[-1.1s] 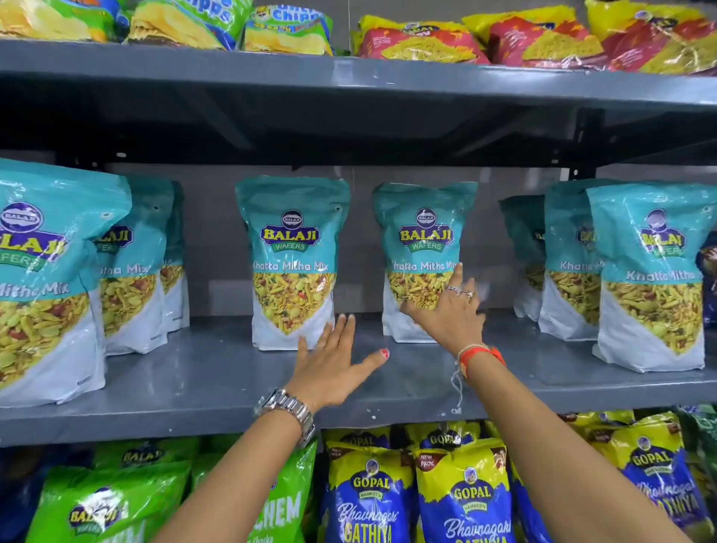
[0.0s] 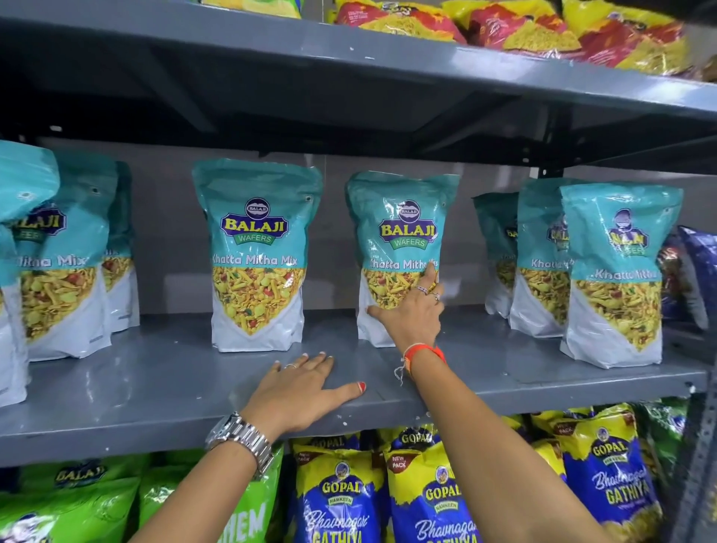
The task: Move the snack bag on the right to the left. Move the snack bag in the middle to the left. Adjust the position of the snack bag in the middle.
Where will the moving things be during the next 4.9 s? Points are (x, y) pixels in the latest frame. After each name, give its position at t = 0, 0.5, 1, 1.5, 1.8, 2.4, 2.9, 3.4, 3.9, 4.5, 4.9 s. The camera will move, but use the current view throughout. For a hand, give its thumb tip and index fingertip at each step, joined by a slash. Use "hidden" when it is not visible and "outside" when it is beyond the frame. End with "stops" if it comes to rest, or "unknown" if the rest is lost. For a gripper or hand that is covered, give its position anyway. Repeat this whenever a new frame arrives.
teal Balaji Khatta Mitha Mix snack bag: (401, 256) (421, 263) (423, 265) stops
teal Balaji Khatta Mitha Mix snack bag: (258, 254) (258, 254) (258, 254) (258, 254) (258, 254) (251, 252) (249, 252) (234, 257) (226, 263) (212, 272) (221, 271)
left hand: (361, 388)/(334, 351) (359, 387)/(333, 353) (360, 386)/(331, 353) (333, 396)/(307, 362) (225, 406)/(210, 370) (109, 413)/(128, 365) (119, 409)/(129, 366) (120, 409)/(126, 367) (122, 407)/(124, 371) stops
right hand: (367, 307)/(432, 265) (386, 326)/(461, 274) (389, 332)/(469, 276) (378, 320)/(451, 275) (287, 336)/(323, 284) (203, 303)/(291, 263) (201, 305)/(291, 263) (184, 320)/(284, 270) (167, 343)/(286, 280) (140, 331)/(280, 280) (151, 347)/(279, 290)

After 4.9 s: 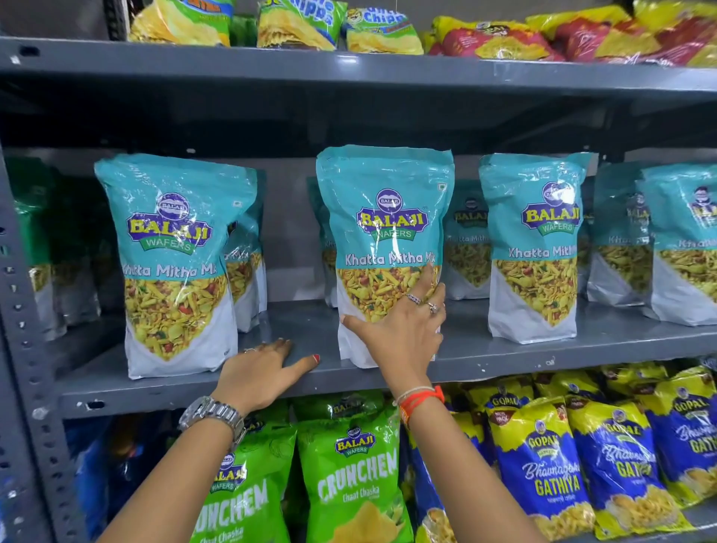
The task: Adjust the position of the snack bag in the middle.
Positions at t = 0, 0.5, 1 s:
right hand: (340, 312)/(432, 265) (338, 309)/(418, 263) (337, 310)/(417, 262)

